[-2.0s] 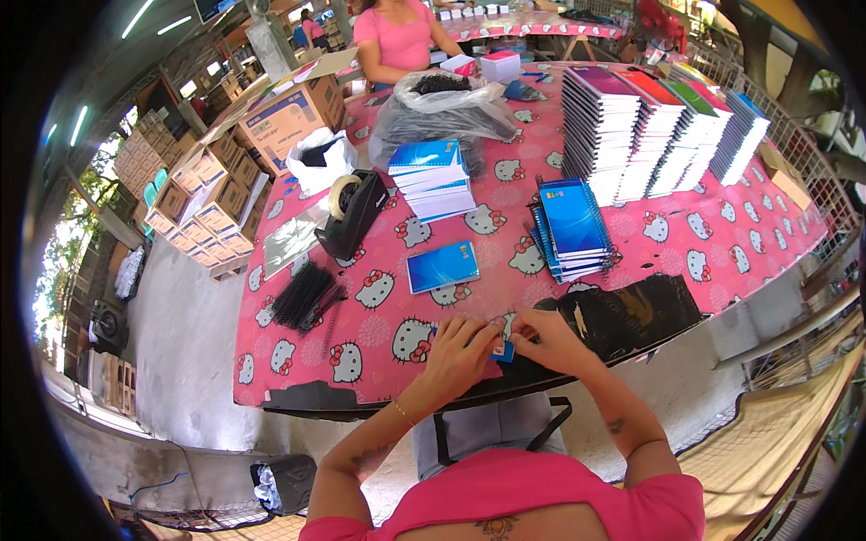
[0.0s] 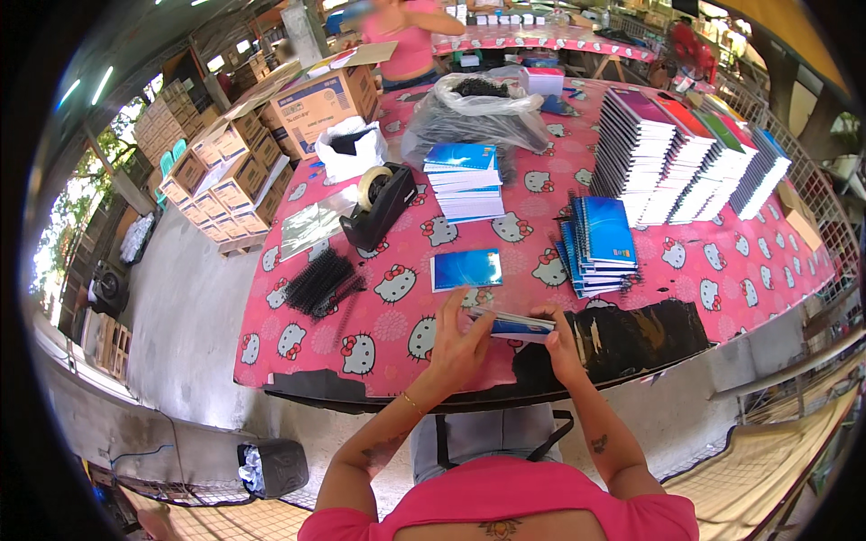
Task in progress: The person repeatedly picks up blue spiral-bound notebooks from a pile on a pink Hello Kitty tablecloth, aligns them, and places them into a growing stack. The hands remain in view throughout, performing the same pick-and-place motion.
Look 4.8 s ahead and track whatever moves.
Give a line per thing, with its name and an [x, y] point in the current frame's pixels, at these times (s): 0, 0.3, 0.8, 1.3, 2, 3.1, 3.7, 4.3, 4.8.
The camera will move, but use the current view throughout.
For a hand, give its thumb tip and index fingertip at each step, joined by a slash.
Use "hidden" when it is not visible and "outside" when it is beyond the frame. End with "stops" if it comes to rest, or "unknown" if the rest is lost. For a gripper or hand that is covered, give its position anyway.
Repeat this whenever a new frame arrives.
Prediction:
black spiral coil: hidden hidden hidden hidden [443, 320] [459, 299] [475, 299] hidden hidden
left hand: [483, 331]/[493, 311] [481, 328]/[500, 307] [484, 330]/[490, 306] [419, 313]/[415, 294] [453, 320]/[454, 308] [482, 315]/[476, 288] [511, 357]/[493, 306] [521, 344]/[501, 284] [529, 348]/[512, 292]
right hand: [545, 333]/[534, 313] [523, 335]/[532, 310] [517, 329]/[520, 311] [524, 331]/[523, 322] [518, 328]/[515, 315] [519, 328]/[518, 315] [524, 324]/[524, 309] [513, 330]/[519, 309] [514, 335]/[513, 314]

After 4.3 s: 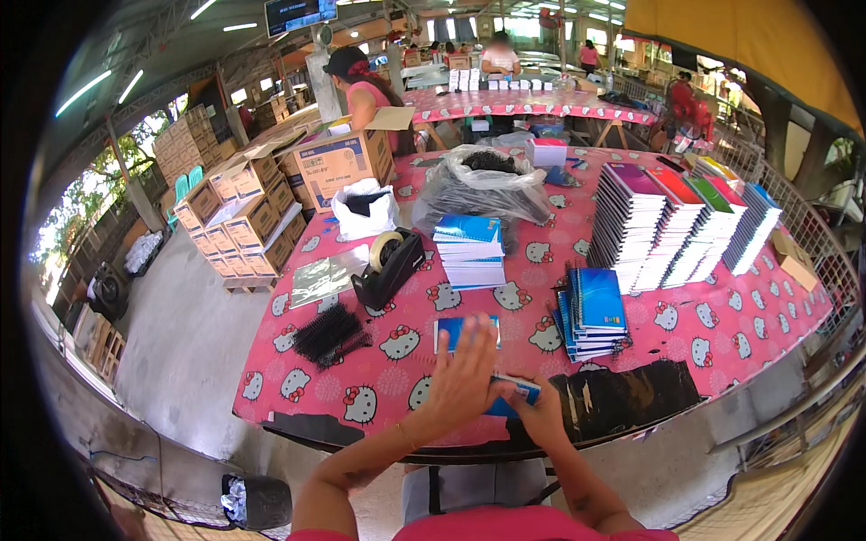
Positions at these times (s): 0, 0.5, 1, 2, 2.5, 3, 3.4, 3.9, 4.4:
blue spiral notebook: [510, 396] [509, 392] [496, 395] [510, 404] [511, 407] [615, 290] [599, 296] stops
blue spiral notebook: [467, 333] [467, 333] [467, 333] [467, 333] [467, 333] [465, 333] [480, 446] [490, 391] [488, 395]
left hand: [514, 408]/[497, 353] [521, 411]/[507, 360] [526, 428]/[518, 379] [515, 408]/[516, 392] [512, 410]/[515, 391] [477, 330]/[474, 309] [470, 463]/[482, 426] [359, 346]/[354, 337] [438, 387]/[441, 382]
right hand: [507, 395]/[513, 376] [508, 400]/[507, 380] [511, 402]/[507, 391] [528, 412]/[526, 396] [529, 395]/[533, 386] [614, 298]/[627, 278] [530, 410]/[545, 355] [504, 401]/[514, 381] [496, 400]/[507, 384]

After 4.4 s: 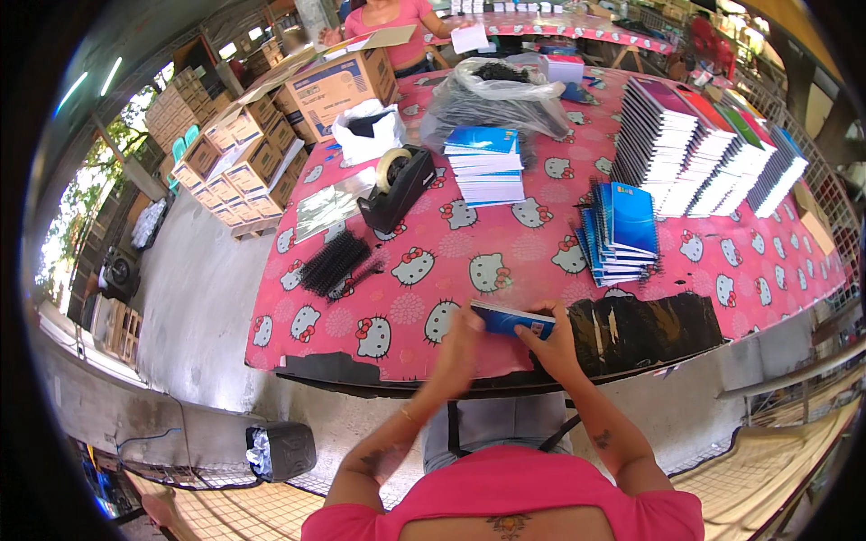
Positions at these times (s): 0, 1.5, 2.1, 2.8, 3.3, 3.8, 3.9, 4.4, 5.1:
black spiral coil: hidden [458, 313] [462, 310] [480, 286] [479, 310] [455, 299] hidden hidden hidden
left hand: [460, 312]/[462, 306] [469, 316]/[473, 302] [502, 336]/[479, 291] [522, 351]/[506, 300] [507, 331]/[507, 307] [529, 335]/[516, 287] [519, 337]/[512, 297] [513, 314]/[515, 299] [529, 345]/[524, 300]
right hand: [522, 326]/[533, 308] [525, 330]/[524, 317] [523, 330]/[524, 317] [529, 319]/[531, 308] [519, 333]/[520, 317] stops

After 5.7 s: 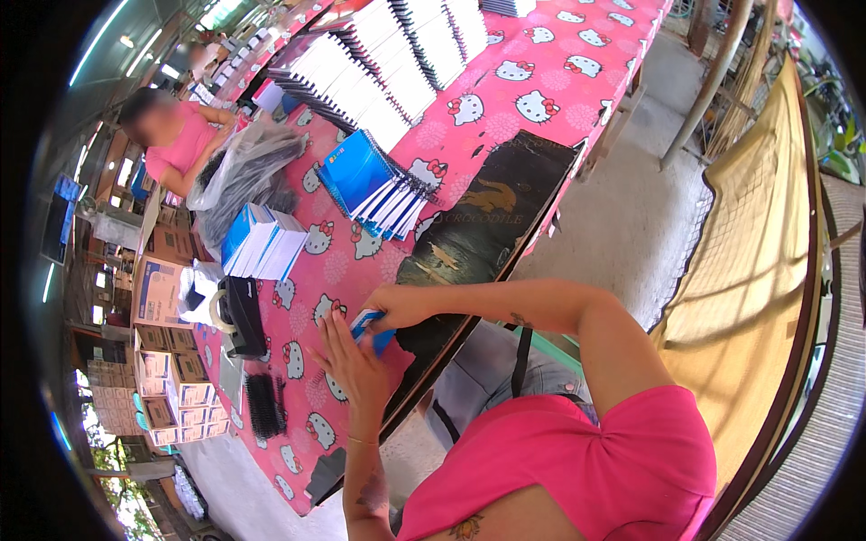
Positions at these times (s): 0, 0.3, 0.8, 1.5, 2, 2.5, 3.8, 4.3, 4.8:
blue spiral notebook: [371, 331] [360, 328] [344, 329] [370, 324] [374, 327] [367, 339] [359, 165] hidden hidden
stack of blue spiral-bound notebooks: [374, 185] [374, 185] [374, 185] [374, 185] [374, 185] [374, 185] [374, 185] [380, 191] [433, 235]
left hand: [365, 332]/[341, 314] [366, 330]/[331, 311] [353, 333]/[319, 312] [365, 327]/[350, 312] [370, 321]/[353, 308] [373, 327]/[359, 317] [334, 202]/[328, 182] [342, 180]/[367, 173] [374, 213]/[417, 197]
right hand: [369, 333]/[363, 327] [360, 335]/[358, 328] [348, 333]/[348, 324] [376, 330]/[371, 325] [380, 326]/[376, 322] [384, 307]/[377, 304] [404, 112]/[414, 129] [368, 150]/[386, 174] [447, 231]/[462, 173]

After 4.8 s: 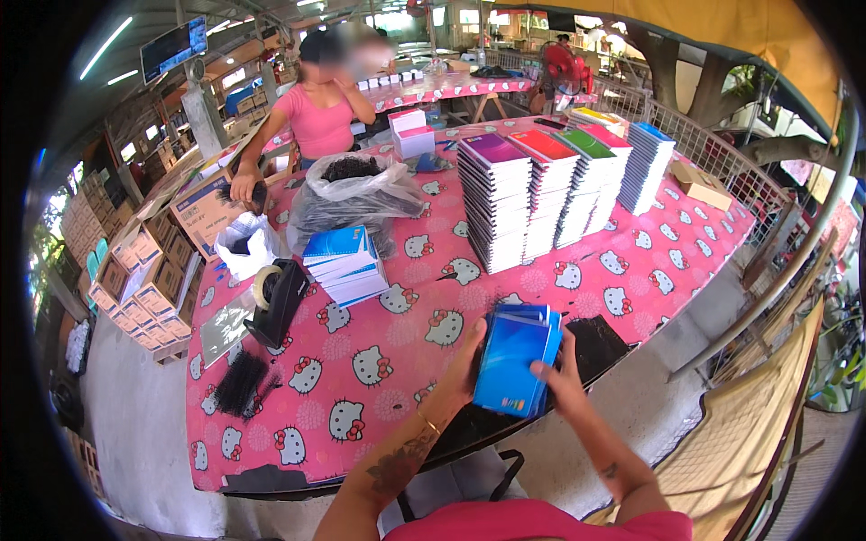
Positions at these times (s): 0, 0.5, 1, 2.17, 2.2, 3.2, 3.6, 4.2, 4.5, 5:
stack of blue spiral-bound notebooks: [517, 361] [523, 384] [533, 386] [536, 387] [537, 388] [531, 386] [527, 389] [525, 385] [520, 340] [484, 314]
left hand: [485, 319]/[512, 325] [532, 306]/[560, 323] [528, 342]/[547, 355] [554, 456]/[562, 389] [554, 457]/[561, 389] [533, 461]/[533, 400] [493, 356]/[504, 342] [488, 322]/[516, 324] [468, 299]/[501, 306] [441, 298]/[473, 305]
right hand: [532, 365]/[553, 327] [491, 439]/[575, 390] [493, 441]/[590, 389] [507, 435]/[583, 400] [509, 435]/[583, 400] [489, 439]/[579, 396] [491, 440]/[578, 394] [502, 421]/[578, 366] [535, 304]/[517, 304] [492, 273]/[485, 291]

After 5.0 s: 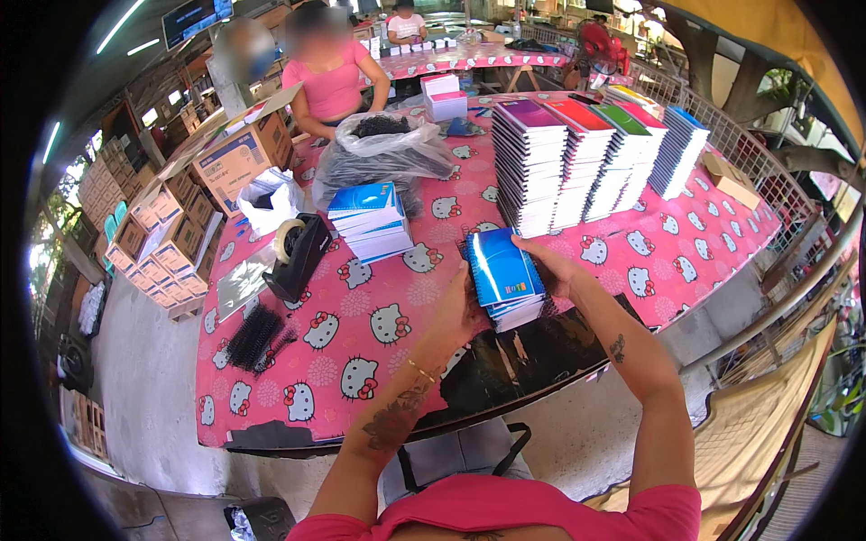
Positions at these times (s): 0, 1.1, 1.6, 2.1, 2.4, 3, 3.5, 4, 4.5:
stack of unbound blue notebooks: [369, 223] [369, 223] [369, 223] [382, 218] [376, 250] [368, 261] stops
unbound blue notebook: hidden [359, 202] [359, 202] [377, 195] [369, 226] [361, 243] [402, 349] [409, 357] [408, 358]
black spiral coil: hidden hidden hidden hidden hidden hidden hidden [283, 341] [349, 368]
left hand: [463, 260]/[494, 270] [488, 239]/[520, 249] [393, 249]/[384, 250] [332, 227]/[356, 226] [334, 256]/[358, 249] [365, 272]/[367, 252] [384, 356]/[368, 331] [293, 343]/[285, 334] [358, 369]/[355, 357]
right hand: [515, 238]/[507, 258] [535, 227]/[507, 260] [547, 228]/[531, 212] [395, 250]/[410, 219] [400, 277]/[411, 245] [417, 288]/[426, 248] [419, 349]/[418, 328] [428, 361]/[421, 349] [426, 363]/[415, 349]

